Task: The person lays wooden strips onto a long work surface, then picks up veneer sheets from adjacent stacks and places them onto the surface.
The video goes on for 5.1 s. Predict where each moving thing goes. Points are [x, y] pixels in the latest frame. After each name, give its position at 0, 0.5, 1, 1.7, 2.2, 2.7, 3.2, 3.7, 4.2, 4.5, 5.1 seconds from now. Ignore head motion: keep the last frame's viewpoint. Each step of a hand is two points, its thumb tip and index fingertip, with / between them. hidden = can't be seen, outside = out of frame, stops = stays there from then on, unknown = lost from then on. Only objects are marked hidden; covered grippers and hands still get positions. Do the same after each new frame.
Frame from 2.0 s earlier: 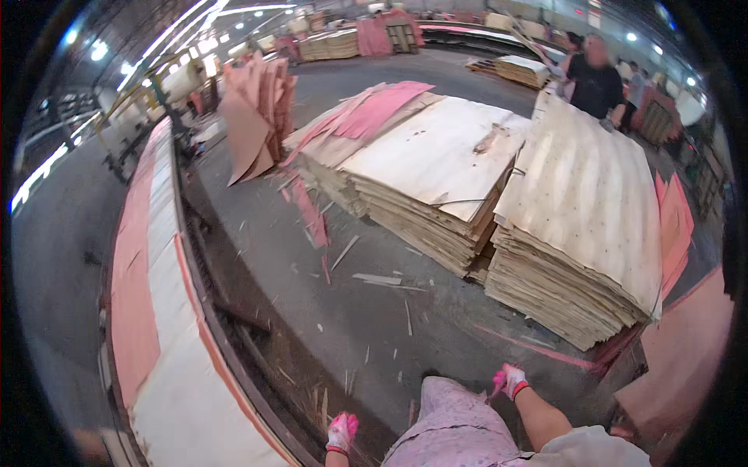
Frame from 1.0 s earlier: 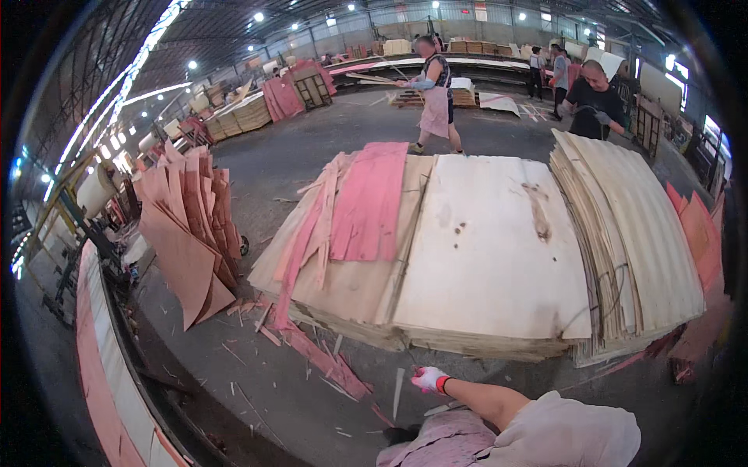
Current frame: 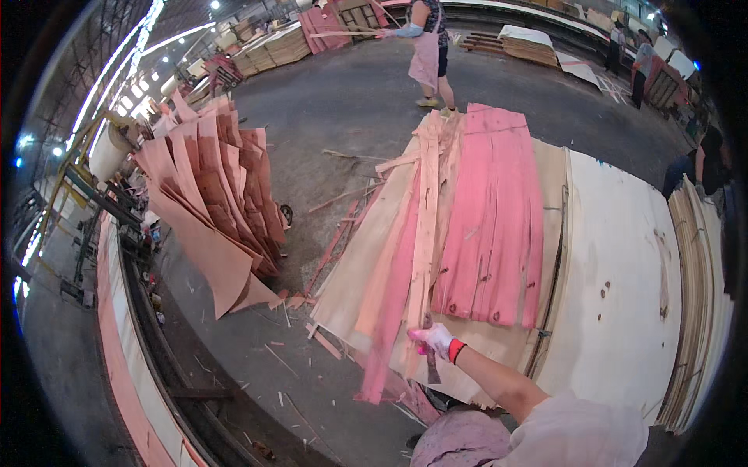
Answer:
long peach veneer strip: [425, 233] [372, 277] [343, 309] [349, 389] [292, 364] [259, 434] [262, 422] [268, 390] [273, 396] [260, 391] [262, 374]
slim knife: [430, 354] hidden hidden [353, 376] [327, 409] [299, 441] outside hidden hidden hidden hidden
left hand: outside [298, 382]/[330, 366] [297, 428]/[289, 420] outside outside outside outside outside outside/[255, 464] [266, 465]/[255, 453] [272, 448]/[268, 446]
right hand: [410, 339]/[415, 340] [363, 398]/[357, 382] [355, 416]/[364, 408] [335, 379]/[334, 373] [293, 448]/[277, 433] outside/[272, 462] outside [279, 461]/[282, 456] [285, 466]/[287, 460] [288, 461]/[284, 447] [269, 443]/[274, 432]

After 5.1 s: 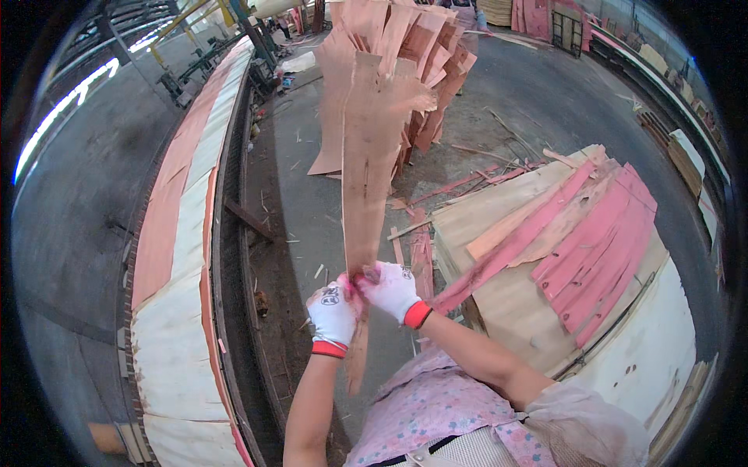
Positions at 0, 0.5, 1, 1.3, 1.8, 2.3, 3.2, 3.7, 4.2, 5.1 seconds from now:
long peach veneer strip: [363, 228] [282, 275] [296, 261] [331, 265] [261, 293] [277, 317] [339, 425] outside outside outside
ragged veneer offcut: hidden [422, 231] [408, 239] [435, 232] [553, 255] [579, 300] [553, 314] hidden hidden hidden
slim knife: hidden [407, 265] [399, 292] [404, 283] [495, 302] [532, 332] [394, 394] outside outside outside
left hand: [351, 288]/[346, 284] [286, 278]/[281, 278] [312, 275]/[309, 256] [337, 301]/[357, 293] [267, 289]/[265, 281] [235, 321]/[235, 306] outside/[243, 462] outside outside unknown
right hand: [358, 279]/[367, 273] [391, 266]/[400, 267] [382, 274]/[380, 265] [401, 255]/[393, 239] [504, 272]/[505, 266] [560, 324]/[546, 326] [376, 357]/[372, 358] [324, 450]/[321, 448] outside outside

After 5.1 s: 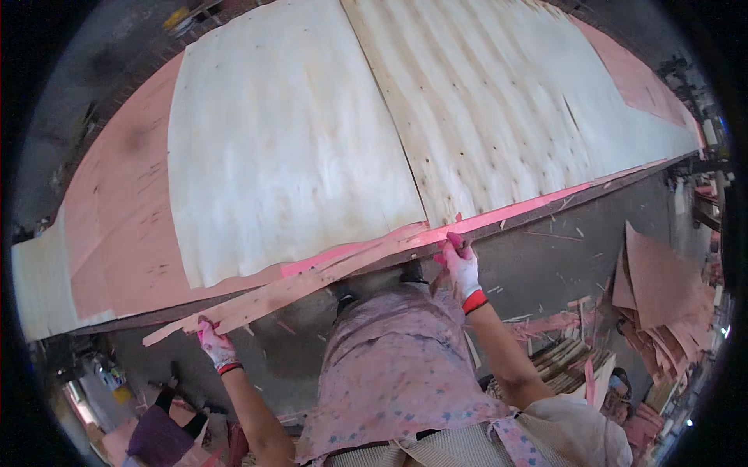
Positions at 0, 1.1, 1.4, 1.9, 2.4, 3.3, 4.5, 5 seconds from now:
long peach veneer strip: [306, 283] [323, 266] [325, 267] [323, 272] [323, 267] [303, 256] stops
small veneer piece: hidden hidden hidden hidden hidden [231, 263] [336, 269] [323, 266]
slim knife: [442, 273] [367, 279] hidden hidden hidden [399, 280] hidden hidden
left hand: [200, 320]/[203, 314] [197, 295]/[205, 293] [200, 286]/[202, 289] [199, 289]/[196, 288] [198, 303]/[196, 301] [235, 291]/[230, 281] [312, 283]/[320, 272] [309, 289]/[310, 275]
right hand: [445, 245]/[448, 235] [371, 287]/[371, 256] [371, 287]/[371, 256] [374, 288]/[370, 254] [366, 285]/[364, 252] [393, 260]/[394, 248] [345, 272]/[350, 257] [348, 265]/[351, 253]

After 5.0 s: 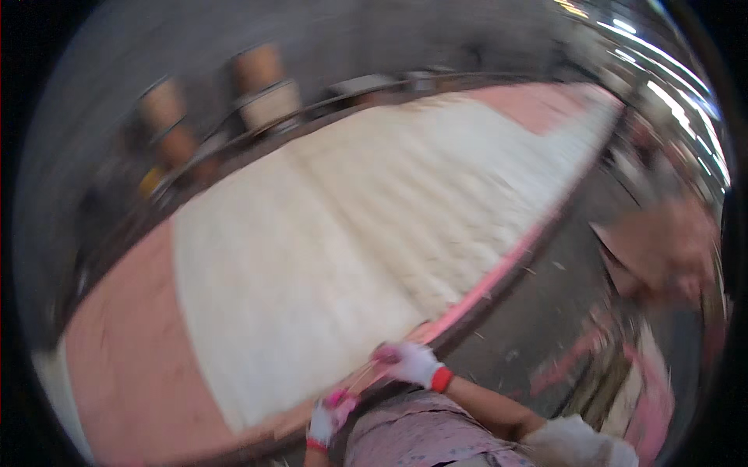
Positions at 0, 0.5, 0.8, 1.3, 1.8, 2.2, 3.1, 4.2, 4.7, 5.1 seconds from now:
small veneer piece: [360, 377] [337, 406] [317, 432] [296, 459] [257, 433] hidden hidden hidden hidden hidden
slim knife: hidden [347, 371] [310, 417] [298, 434] [266, 401] [252, 415] hidden hidden hidden hidden
left hand: [354, 401]/[350, 392] [338, 423]/[333, 416] [324, 435]/[328, 435] outside outside outside [430, 367]/[424, 340] [594, 251]/[591, 258] [627, 227]/[624, 230] [640, 224]/[636, 226]
right hand: [380, 365]/[379, 358] [339, 384]/[336, 380] [320, 426]/[315, 423] [288, 441]/[287, 442] [268, 433]/[268, 432] [240, 417]/[238, 417] [428, 358]/[428, 355] [605, 262]/[605, 262] [636, 244]/[634, 245] [649, 229]/[647, 228]

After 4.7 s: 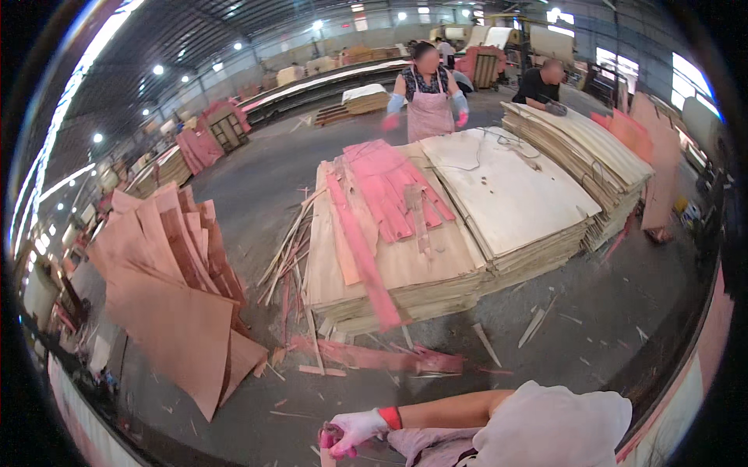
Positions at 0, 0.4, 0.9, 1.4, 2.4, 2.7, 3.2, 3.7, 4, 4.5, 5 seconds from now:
large salmon veneer sheet: [173, 333] [173, 333] [173, 333] [173, 333] [173, 333] [173, 333] [173, 333] [173, 333] [165, 329] [167, 320] [170, 305]
left hand: outside [228, 423]/[234, 426] [197, 403]/[203, 406] [186, 417]/[194, 422] [182, 377]/[188, 382] [182, 378]/[188, 383] [201, 442]/[207, 444] [214, 459]/[223, 463] [201, 449]/[209, 452] [177, 408]/[185, 411] [173, 353]/[180, 356]
right hand: [335, 455]/[330, 454] [231, 410]/[228, 411] [288, 368]/[295, 366] [243, 375]/[249, 369] [227, 355]/[234, 356] [225, 357]/[234, 356] [202, 336]/[210, 337] [138, 288]/[139, 276] [137, 283]/[138, 274] [149, 342]/[150, 342] [154, 367]/[155, 365]

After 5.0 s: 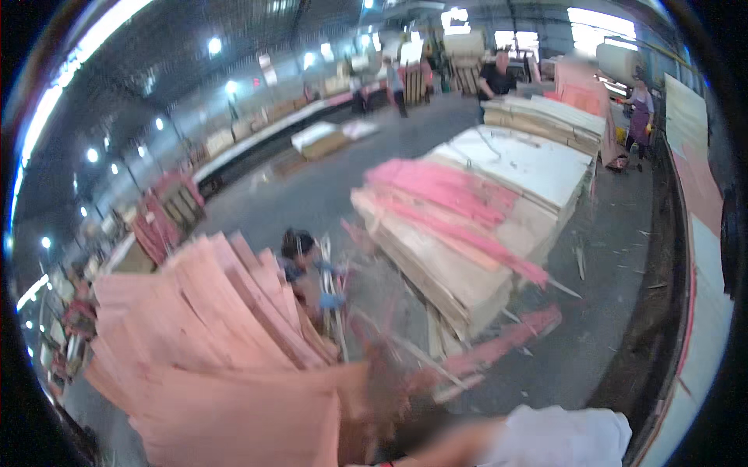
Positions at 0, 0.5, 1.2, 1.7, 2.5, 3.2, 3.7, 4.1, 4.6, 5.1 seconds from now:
large salmon veneer sheet: [245, 414] [311, 436] [349, 458] [361, 466] outside outside outside outside [368, 466] outside
left hand: outside/[348, 465] outside outside outside outside outside outside outside outside outside
right hand: outside outside outside outside outside outside outside outside outside [369, 390]/[360, 392]

